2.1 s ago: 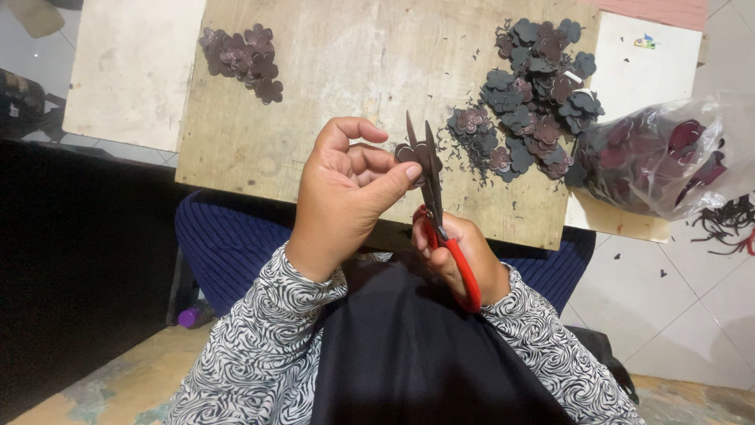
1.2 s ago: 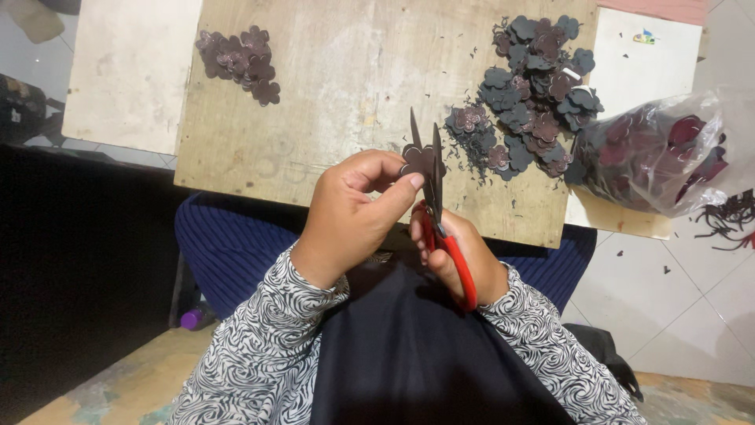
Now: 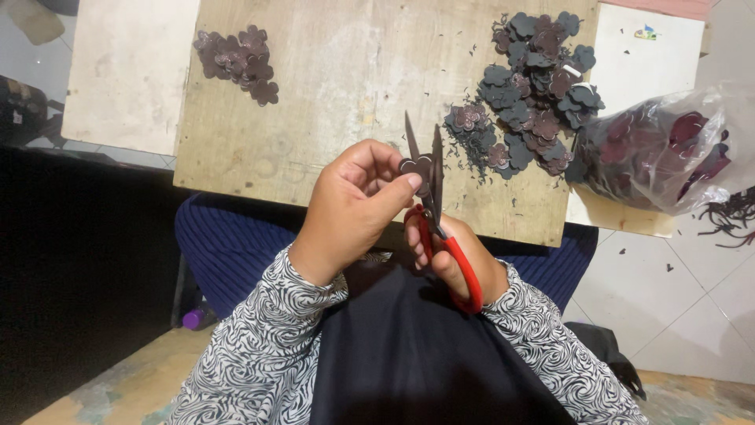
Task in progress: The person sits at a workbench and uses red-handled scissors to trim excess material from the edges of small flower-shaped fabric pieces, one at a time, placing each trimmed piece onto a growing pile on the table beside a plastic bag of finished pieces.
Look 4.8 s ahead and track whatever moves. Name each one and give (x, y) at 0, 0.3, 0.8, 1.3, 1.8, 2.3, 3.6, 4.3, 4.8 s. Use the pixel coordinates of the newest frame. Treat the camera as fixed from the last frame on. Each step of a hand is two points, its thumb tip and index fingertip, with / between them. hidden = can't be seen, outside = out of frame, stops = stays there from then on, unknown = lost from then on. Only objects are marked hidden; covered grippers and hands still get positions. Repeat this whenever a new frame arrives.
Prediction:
red-handled scissors: (433, 213) (433, 213) (436, 213) (438, 213) (435, 214) (436, 211) (436, 208) (442, 201) (458, 198)
left hand: (412, 180)/(406, 173) (414, 174)/(409, 161) (419, 184)/(410, 174) (423, 193)/(420, 174) (422, 184)/(415, 180) (422, 187)/(416, 189) (417, 177)/(414, 175) (413, 173)/(417, 163) (411, 175)/(417, 168)
right hand: (443, 261)/(409, 241) (446, 262)/(404, 236) (444, 264)/(405, 236) (449, 264)/(407, 236) (448, 263)/(405, 233) (447, 252)/(414, 236) (443, 245)/(418, 239) (448, 235)/(410, 221) (447, 228)/(419, 210)

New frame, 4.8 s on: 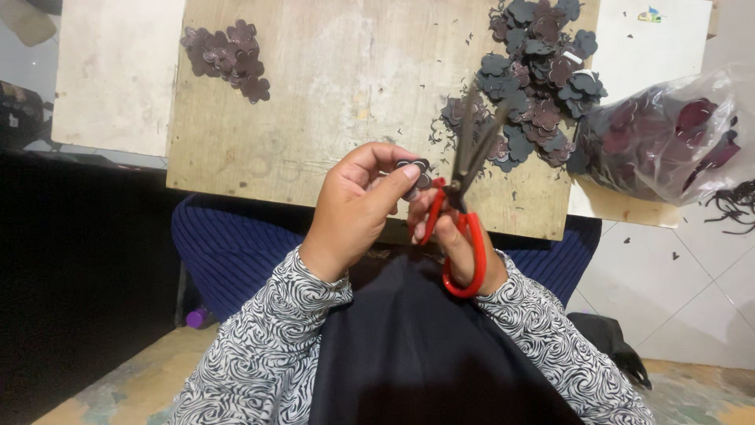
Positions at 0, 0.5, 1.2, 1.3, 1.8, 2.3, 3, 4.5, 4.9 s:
red-handled scissors: (457, 192) (506, 187) (526, 187) (538, 168) (434, 212) (438, 214) (434, 218) (432, 209) (432, 206)
dark brown flower-shaped fabric piece: (413, 174) (420, 198) (409, 183) (403, 177) (390, 164) (413, 173) (421, 175) (425, 167) (423, 162)
left hand: (408, 171)/(414, 163) (422, 192)/(428, 188) (405, 187)/(414, 174) (402, 186)/(405, 159) (389, 171)/(395, 157) (410, 183)/(393, 146) (409, 180)/(402, 148) (422, 180)/(398, 158) (419, 174)/(392, 158)
right hand: (446, 224)/(417, 205) (444, 207)/(448, 191) (453, 191)/(470, 180) (466, 185)/(484, 173) (407, 262)/(409, 209) (414, 263)/(406, 221) (414, 267)/(403, 222) (413, 252)/(400, 205) (433, 245)/(406, 226)

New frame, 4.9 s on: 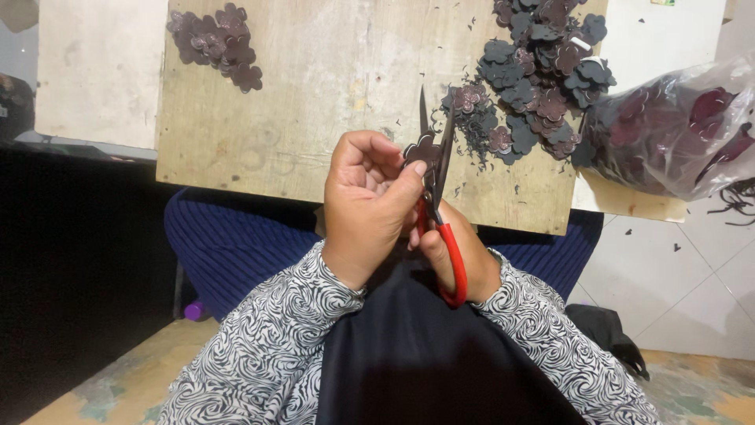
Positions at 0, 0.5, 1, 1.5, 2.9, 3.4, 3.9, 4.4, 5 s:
dark brown flower-shaped fabric piece: (422, 155) (415, 153) (415, 157) (415, 162) (420, 174) (418, 181) stops
left hand: (419, 168)/(391, 151) (413, 167)/(386, 143) (411, 172)/(387, 149) (413, 169)/(398, 146) (418, 179)/(413, 160) (421, 180)/(411, 173) stops
right hand: (432, 242)/(405, 221) (432, 242)/(413, 231) (430, 245)/(408, 233) (435, 248)/(405, 232) (441, 245)/(406, 230) (435, 247)/(406, 234) (437, 242)/(408, 230) (438, 236)/(410, 232) (435, 235)/(411, 237)

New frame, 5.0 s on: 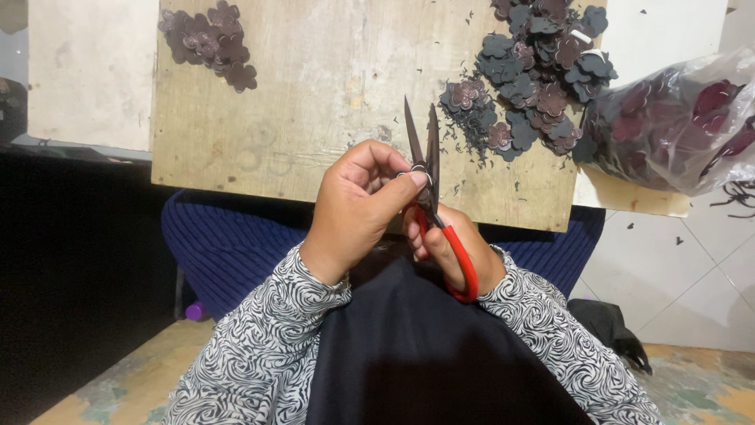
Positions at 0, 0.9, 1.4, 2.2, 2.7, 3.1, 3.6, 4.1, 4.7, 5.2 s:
dark brown flower-shaped fabric piece: (414, 179) (410, 179) (410, 178) (410, 178) (412, 179) (406, 177) (400, 173) (390, 167) stops
left hand: (416, 176)/(406, 171) (414, 177)/(402, 169) (413, 175)/(403, 168) (408, 172)/(406, 165) (409, 177)/(410, 167) (403, 174)/(406, 162) (399, 169)/(400, 157) (395, 166)/(388, 147) (398, 167)/(391, 153) (404, 167)/(394, 157)
right hand: (435, 233)/(411, 236) (433, 231)/(411, 236) (431, 231)/(413, 237) (434, 231)/(409, 234) (437, 238)/(408, 231) (437, 239)/(415, 239) (433, 238)/(418, 240) (429, 236)/(422, 242) (422, 249)/(407, 231) (425, 246)/(406, 229)

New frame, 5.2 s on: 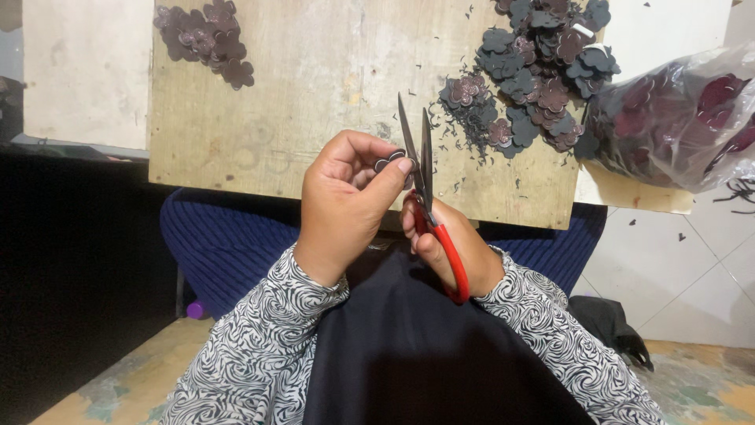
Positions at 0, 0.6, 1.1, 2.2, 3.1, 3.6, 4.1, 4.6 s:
red-handled scissors: (425, 201) (429, 198) (425, 204) (424, 208) (442, 198) (489, 132) (471, 119) (493, 128)
dark brown flower-shaped fabric piece: (395, 166) (395, 164) (397, 165) (393, 176) (399, 164) (412, 166) (381, 144) (408, 146)
left hand: (403, 165)/(393, 155) (402, 163)/(396, 151) (401, 171)/(387, 133) (395, 179)/(380, 138) (384, 163)/(382, 138) (390, 162)/(399, 131) (368, 148)/(370, 145) (392, 154)/(387, 153)
right hand: (424, 244)/(406, 227) (429, 229)/(416, 234) (429, 247)/(406, 231) (430, 255)/(415, 237) (436, 229)/(420, 224) (417, 184)/(435, 159) (426, 161)/(435, 157) (429, 172)/(439, 156)

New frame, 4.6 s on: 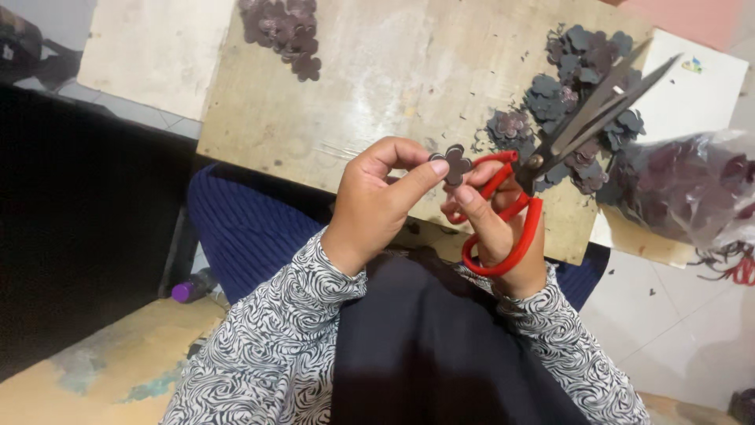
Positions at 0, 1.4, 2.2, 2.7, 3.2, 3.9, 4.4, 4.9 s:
red-handled scissors: (532, 164) (460, 214) (455, 214) (454, 218) (457, 219) (457, 221) (463, 215) (464, 214)
dark brown flower-shaped fabric piece: (451, 165) (458, 172) (448, 175) (449, 183) (454, 195) (451, 201) (458, 193) (464, 191)
left hand: (438, 170)/(432, 168) (448, 182)/(437, 163) (443, 185)/(436, 162) (443, 187)/(442, 174) (447, 194)/(443, 187) (449, 197)/(443, 194) (454, 193)/(447, 187) (459, 190)/(451, 187)
right hand: (465, 192)/(475, 180) (429, 264)/(427, 217) (450, 254)/(426, 233) (454, 260)/(419, 229) (465, 266)/(421, 236) (469, 266)/(425, 242) (461, 258)/(430, 236) (466, 249)/(433, 236)

